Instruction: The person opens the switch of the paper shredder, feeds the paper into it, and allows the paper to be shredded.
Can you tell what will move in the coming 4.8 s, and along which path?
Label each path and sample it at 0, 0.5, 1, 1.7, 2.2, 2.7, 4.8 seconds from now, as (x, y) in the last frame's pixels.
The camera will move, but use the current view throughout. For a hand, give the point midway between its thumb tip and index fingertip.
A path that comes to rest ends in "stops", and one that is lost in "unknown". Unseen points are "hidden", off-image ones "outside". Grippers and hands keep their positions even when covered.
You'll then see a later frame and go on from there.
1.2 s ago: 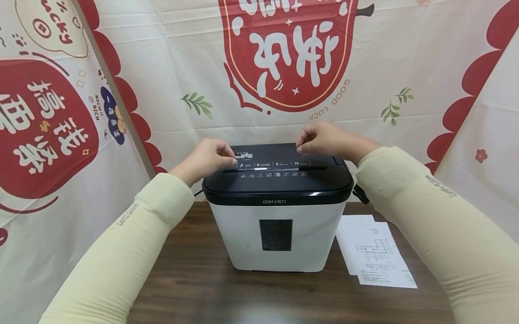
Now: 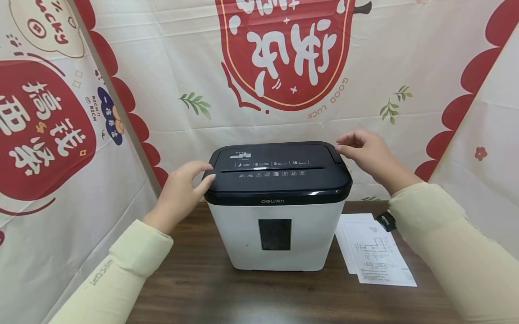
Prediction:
left hand: (221, 173) (219, 184) (217, 192) stops
right hand: (344, 145) (363, 158) (375, 175) (395, 208) (408, 227) (408, 247) (407, 252)

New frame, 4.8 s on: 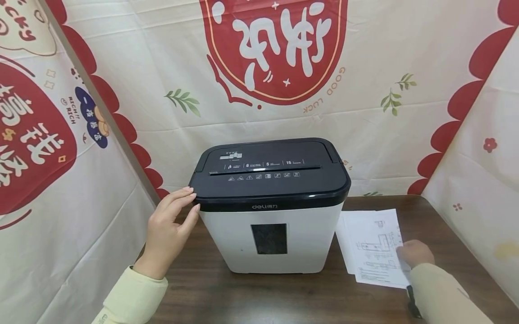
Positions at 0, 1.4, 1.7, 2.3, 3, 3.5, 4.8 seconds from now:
paper sheet with technical drawing: (376, 248) hidden hidden (403, 226) (428, 204) (434, 188) (336, 164)
left hand: (206, 201) (200, 205) (201, 206) (214, 206) (231, 199) (252, 187) (297, 156)

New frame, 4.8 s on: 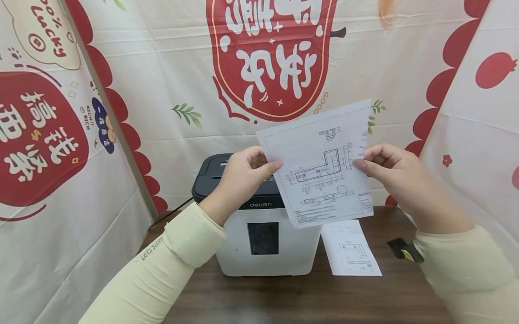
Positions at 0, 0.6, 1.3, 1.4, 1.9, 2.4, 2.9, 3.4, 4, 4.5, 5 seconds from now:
paper sheet with technical drawing: (319, 166) (295, 148) (282, 135) (281, 134) (272, 132) (264, 129) (263, 131) (263, 137) (266, 145) (268, 153) (268, 160)
left hand: (290, 159) (274, 136) (262, 117) (262, 115) (255, 111) (248, 110) (247, 113) (248, 129) (252, 142) (251, 151) (247, 158)
right hand: (363, 163) (338, 150) (323, 142) (322, 140) (311, 137) (303, 136) (302, 138) (301, 148) (305, 156) (306, 159) (305, 160)

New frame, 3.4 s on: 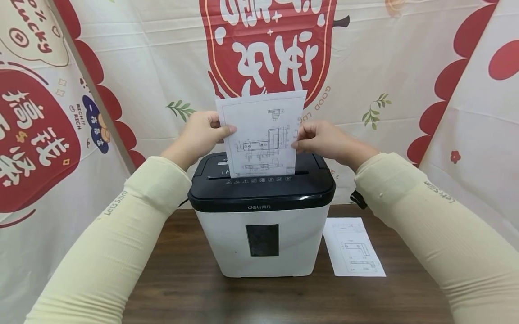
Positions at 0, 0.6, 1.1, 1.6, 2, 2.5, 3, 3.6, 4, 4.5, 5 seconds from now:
paper sheet with technical drawing: (261, 136) (265, 144) (266, 152) (266, 159) (267, 165) (268, 172) hidden hidden hidden hidden hidden
left hand: (245, 127) (249, 141) (248, 150) (244, 158) (244, 162) (244, 166) (244, 164) (225, 167) (213, 174) (206, 185) (207, 191)
right hand: (302, 146) (306, 155) (307, 158) (306, 159) (307, 161) (308, 163) (313, 155) (330, 154) (345, 166) (360, 183) (374, 199)

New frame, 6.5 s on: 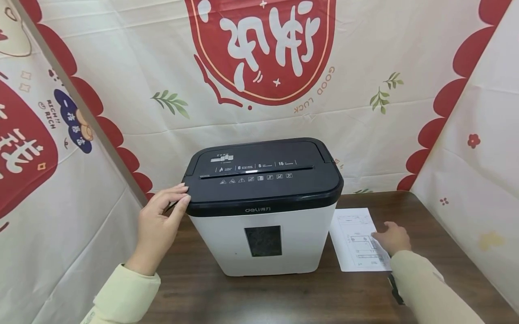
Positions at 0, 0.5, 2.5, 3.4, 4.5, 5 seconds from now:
paper sheet with technical drawing: (359, 239) (357, 239) (360, 241) (367, 242) (385, 231) (394, 220)
left hand: (198, 198) (198, 198) (199, 195) (199, 196) (195, 207) (206, 217)
right hand: (389, 229) (380, 232) (390, 244) (401, 239) (422, 223) (436, 215)

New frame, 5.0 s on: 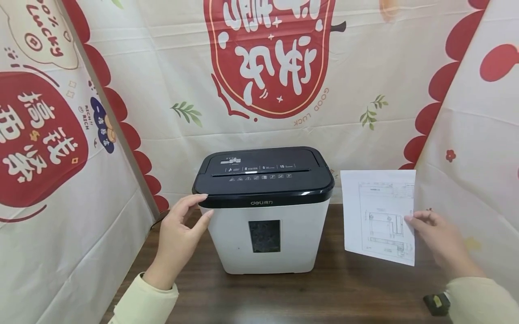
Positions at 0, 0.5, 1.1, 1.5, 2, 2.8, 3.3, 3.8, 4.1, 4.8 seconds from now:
paper sheet with technical drawing: (379, 216) (387, 201) (392, 191) (390, 181) (349, 174) (297, 164) (286, 147) (281, 135) (280, 128) (277, 124)
left hand: (218, 205) (234, 211) (251, 207) (265, 192) (280, 174) (270, 162) (261, 149) (256, 130) (257, 126) (257, 121)
right hand: (417, 216) (424, 207) (434, 196) (433, 188) (389, 177) (338, 164) (327, 152) (319, 140) (319, 135) (313, 131)

